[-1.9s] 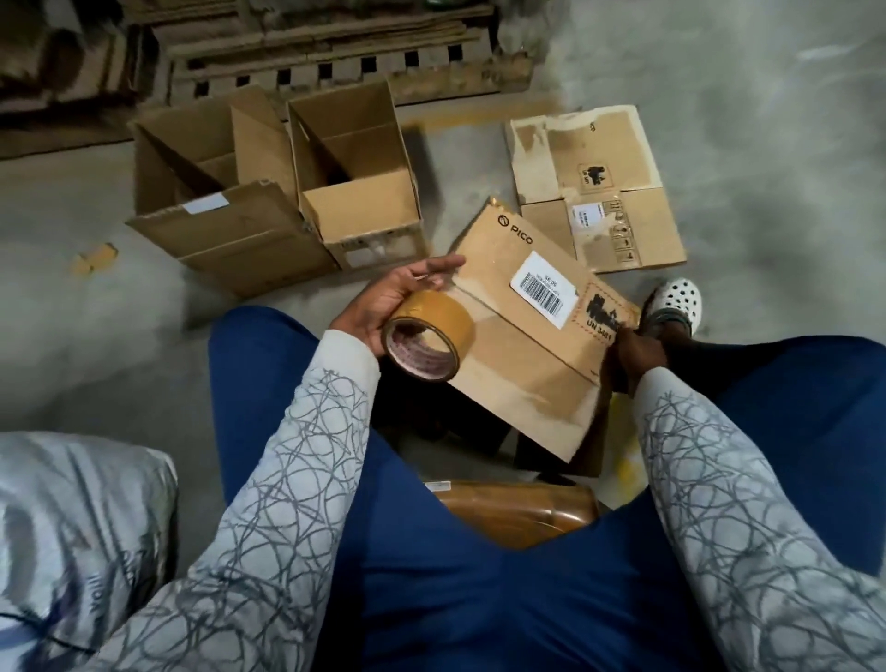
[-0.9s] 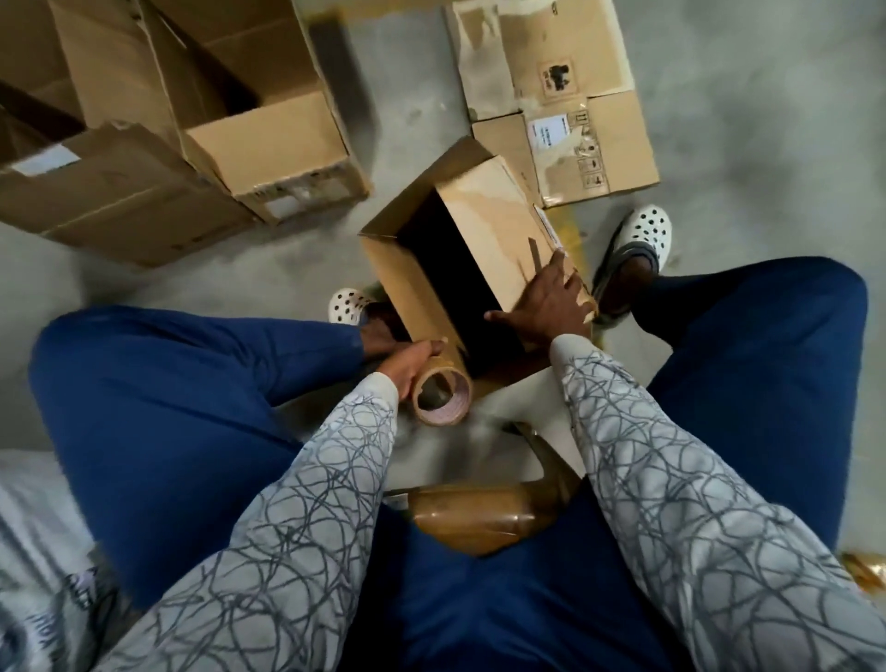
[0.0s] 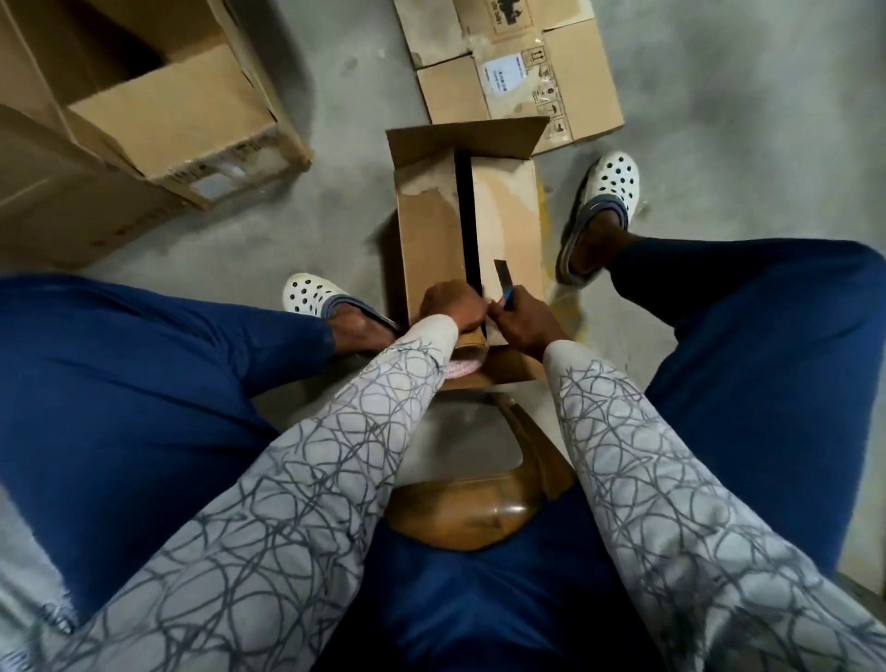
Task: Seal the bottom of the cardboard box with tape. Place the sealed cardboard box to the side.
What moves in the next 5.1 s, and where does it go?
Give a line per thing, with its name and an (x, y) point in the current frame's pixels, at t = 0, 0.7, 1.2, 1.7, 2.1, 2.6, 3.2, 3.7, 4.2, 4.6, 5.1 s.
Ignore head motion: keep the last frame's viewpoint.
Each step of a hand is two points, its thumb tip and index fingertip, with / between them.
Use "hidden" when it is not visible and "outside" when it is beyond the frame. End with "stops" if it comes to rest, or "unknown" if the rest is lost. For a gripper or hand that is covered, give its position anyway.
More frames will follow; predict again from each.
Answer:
brown tape roll: (464, 358) (404, 379) (397, 382) (389, 384) (382, 387) (389, 357) (396, 326) (393, 360) (436, 378) (399, 311) (324, 152)
blue-handled cutter blade: (505, 283) (540, 279) (532, 254) (590, 265) (640, 274) hidden hidden (494, 275) (558, 284) (504, 213) (398, 24)
small Pico cardboard box with peeled flaps: (468, 242) (471, 248) (471, 235) (488, 229) (487, 234) (455, 232) (455, 244) (457, 246) (470, 240) (397, 141) outside
left hand: (484, 302)/(465, 307) (449, 346)/(433, 342) (430, 333)/(445, 323) (484, 306)/(478, 299) (433, 356)/(385, 347) (438, 290)/(389, 244) (420, 277)/(418, 253) (381, 311)/(371, 311) (444, 334)/(419, 324) (377, 256)/(345, 230) (300, 92)/(272, 57)
right hand: (484, 301)/(501, 311) (508, 284)/(523, 301) (492, 302)/(543, 281) (569, 283)/(596, 267) (589, 268)/(624, 279) (524, 301)/(555, 277) (508, 299)/(547, 268) (474, 301)/(496, 299) (511, 316)/(529, 301) (473, 254)/(488, 240) (367, 62)/(380, 55)

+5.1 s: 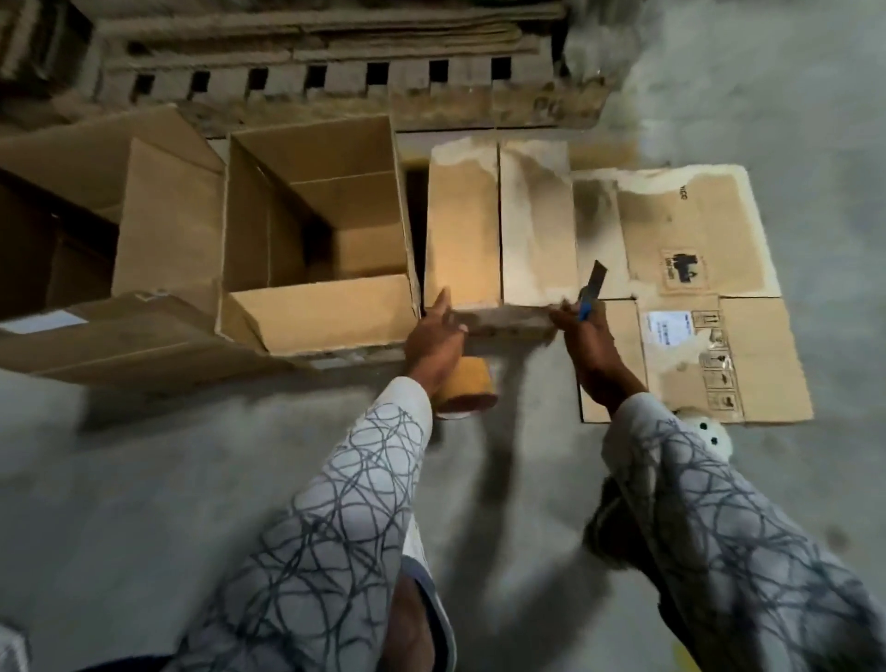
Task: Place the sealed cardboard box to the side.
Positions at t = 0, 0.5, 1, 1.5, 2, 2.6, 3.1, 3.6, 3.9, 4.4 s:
brown tape roll: (465, 387) (319, 408) (307, 381) (346, 374) (354, 363) (354, 360) (366, 398) (349, 400) (339, 402) (87, 397)
blue-handled cutter blade: (591, 290) (417, 286) (372, 318) (346, 252) (292, 150) (316, 250) (363, 272) (330, 317) (327, 313) (102, 273)
medium cardboard box with clear tape: (321, 238) (321, 238) (341, 234) (336, 238) (338, 240) (338, 255) (346, 258) (329, 258) stops
left hand: (463, 325)/(445, 284) (271, 349)/(222, 377) (262, 317)/(250, 314) (241, 334)/(258, 340) (246, 343)/(277, 345) (245, 335)/(267, 338) (323, 335)/(302, 326) (312, 343)/(341, 350) (317, 347)/(313, 336) outside
right hand: (546, 316)/(558, 306) (405, 300)/(421, 286) (362, 350)/(378, 334) (344, 296)/(353, 268) (305, 176)/(302, 141) (322, 274)/(330, 240) (363, 290)/(380, 268) (298, 348)/(334, 327) (302, 337)/(337, 313) (63, 302)/(127, 309)

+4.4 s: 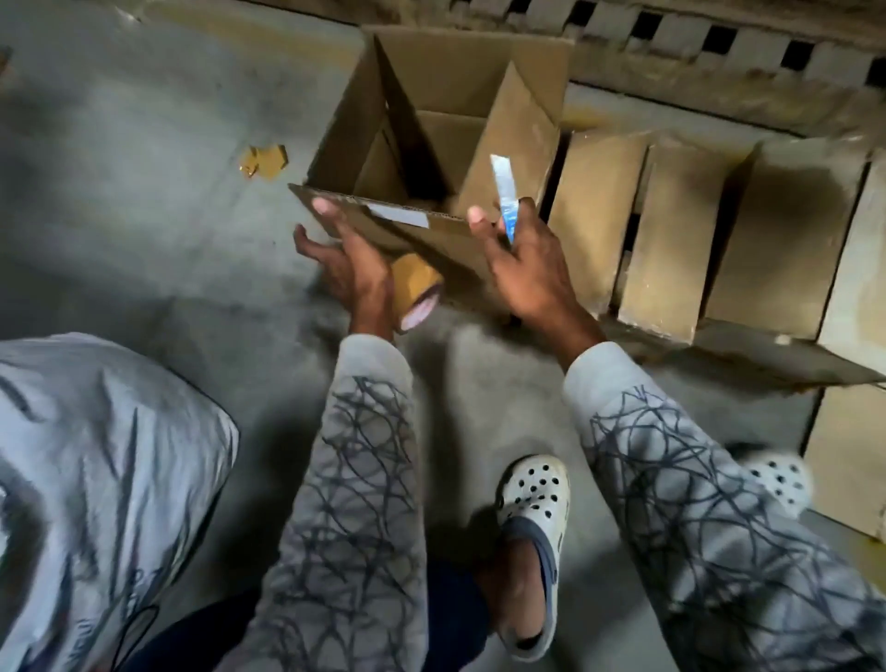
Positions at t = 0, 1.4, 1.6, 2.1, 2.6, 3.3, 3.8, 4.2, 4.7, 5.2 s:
brown tape roll: (414, 291) (368, 285) (367, 293) (364, 320) (319, 303) (370, 286) (366, 263) (336, 278) (404, 321) (404, 313)
blue-handled cutter blade: (507, 197) (460, 222) (455, 234) (428, 263) (388, 261) (509, 126) (481, 175) (521, 174) (454, 181) (528, 182)
large cardboard box with white labels: (436, 159) (447, 180) (447, 178) (443, 180) (435, 183) (445, 194) (451, 191) (457, 189) (457, 195) (436, 208)
left hand: (322, 208)/(305, 229) (427, 254)/(405, 228) (427, 263)/(410, 231) (417, 281)/(390, 220) (358, 273)/(329, 202) (418, 264)/(390, 225) (406, 255)/(384, 218) (408, 256)/(374, 160) (415, 249)/(380, 202) (466, 296)/(446, 238)
right hand: (473, 213)/(499, 234) (421, 256)/(461, 256) (426, 269)/(461, 251) (438, 312)/(431, 245) (366, 271)/(403, 272) (491, 185)/(529, 159) (497, 183)/(510, 155) (504, 214)/(501, 216) (440, 164)/(452, 173) (500, 197)/(520, 203)

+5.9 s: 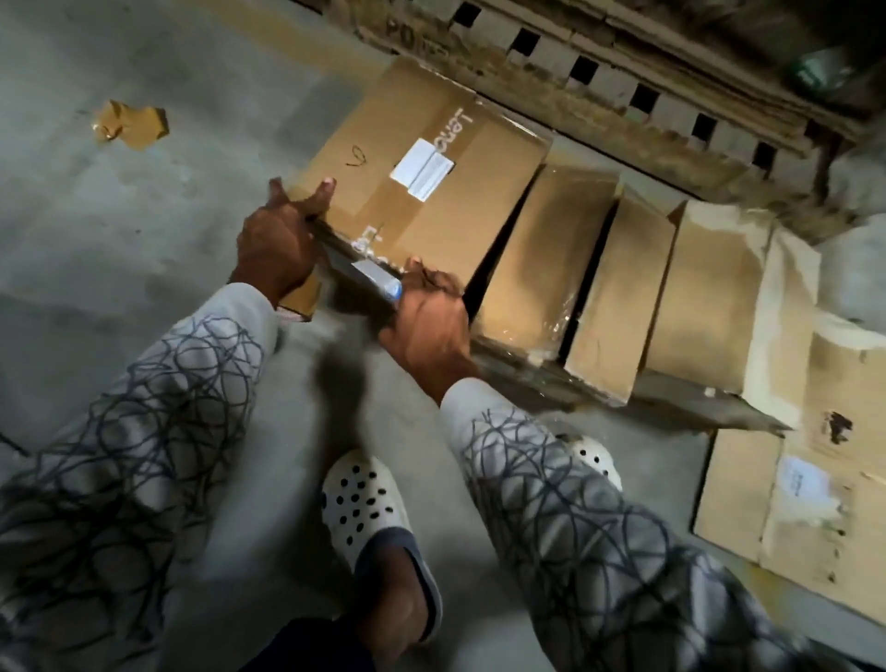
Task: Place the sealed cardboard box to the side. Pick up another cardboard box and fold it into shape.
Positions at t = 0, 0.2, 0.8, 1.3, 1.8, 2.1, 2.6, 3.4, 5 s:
brown tape roll: (298, 296) (374, 350) outside hidden outside outside outside outside outside
blue-handled cutter blade: (381, 280) (462, 309) outside outside outside outside outside outside outside
left hand: (309, 227)/(326, 179) (341, 274)/(328, 281) outside unknown
right hand: (382, 320)/(416, 255) (453, 350)/(480, 316) outside unknown

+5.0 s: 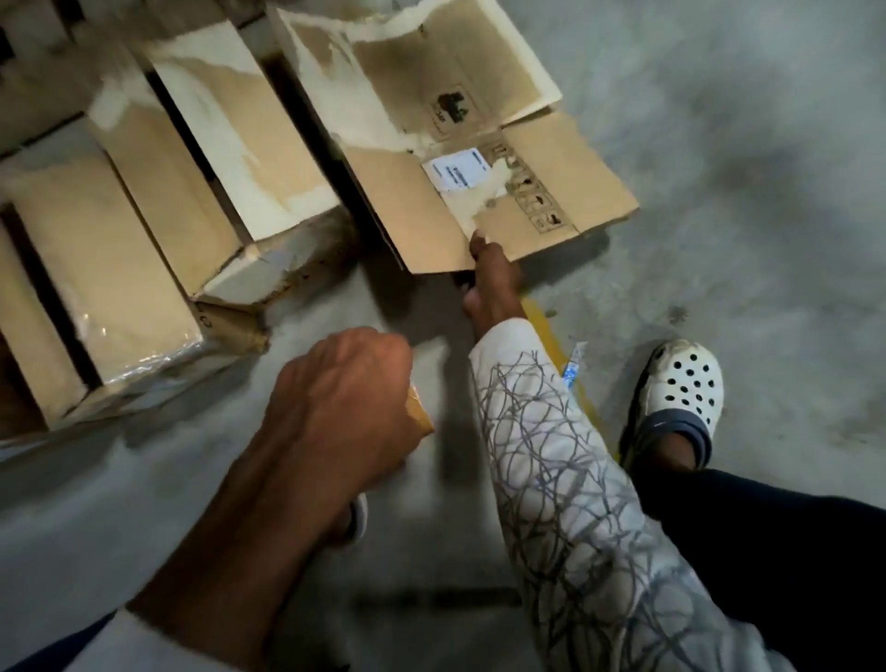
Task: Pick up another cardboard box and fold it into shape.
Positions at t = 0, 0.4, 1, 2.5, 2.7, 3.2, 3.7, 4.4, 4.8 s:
brown tape roll: (415, 410) (367, 540) hidden hidden hidden hidden hidden hidden hidden
worn cardboard box with printed symbols: hidden (494, 362) outside outside outside outside (516, 659) (495, 640) (499, 656)
left hand: (404, 401)/(383, 382) (316, 536)/(370, 538) outside outside outside (289, 659)/(272, 604) (306, 666)/(279, 623) outside/(270, 634) outside/(276, 634)

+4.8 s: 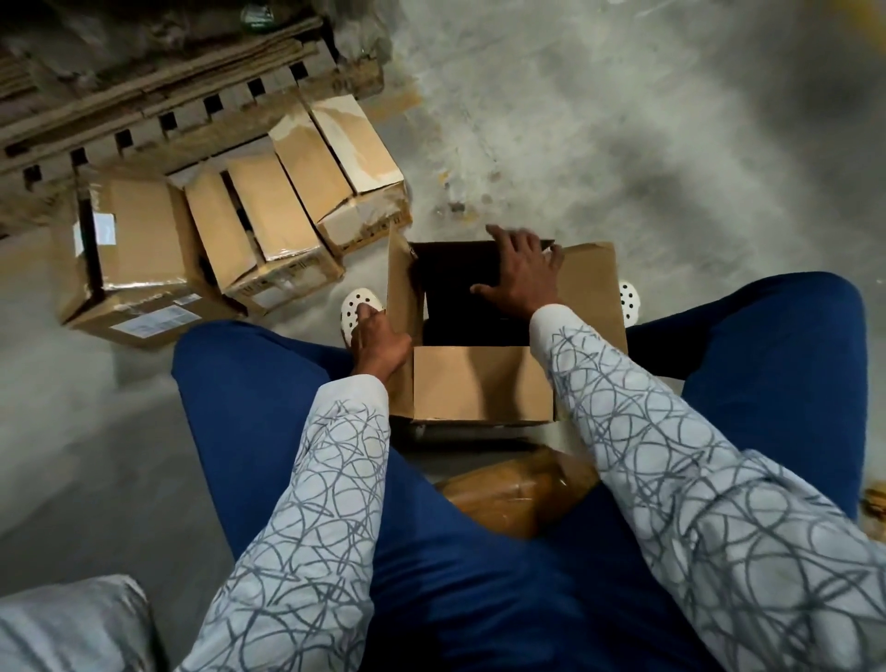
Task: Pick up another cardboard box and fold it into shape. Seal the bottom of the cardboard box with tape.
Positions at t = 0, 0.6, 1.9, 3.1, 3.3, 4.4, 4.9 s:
brown tape roll: hidden (386, 317) (463, 348) (498, 406) (512, 429) (556, 311) (550, 284)
worn cardboard box with printed symbols: (487, 333) (508, 334) (489, 334) (494, 339) (492, 334) (470, 289) (467, 275)
left hand: (398, 336)/(381, 325) (450, 312)/(437, 324) (452, 337)/(455, 315) (444, 248)/(445, 249) (488, 265)/(483, 266) (431, 252)/(419, 263) (403, 201)/(404, 206)
right hand: (475, 288)/(494, 232) (485, 373)/(497, 335) (460, 333)/(460, 319) (474, 378)/(488, 380) (499, 368)/(500, 388) (503, 285)/(537, 295) (508, 244)/(527, 252)

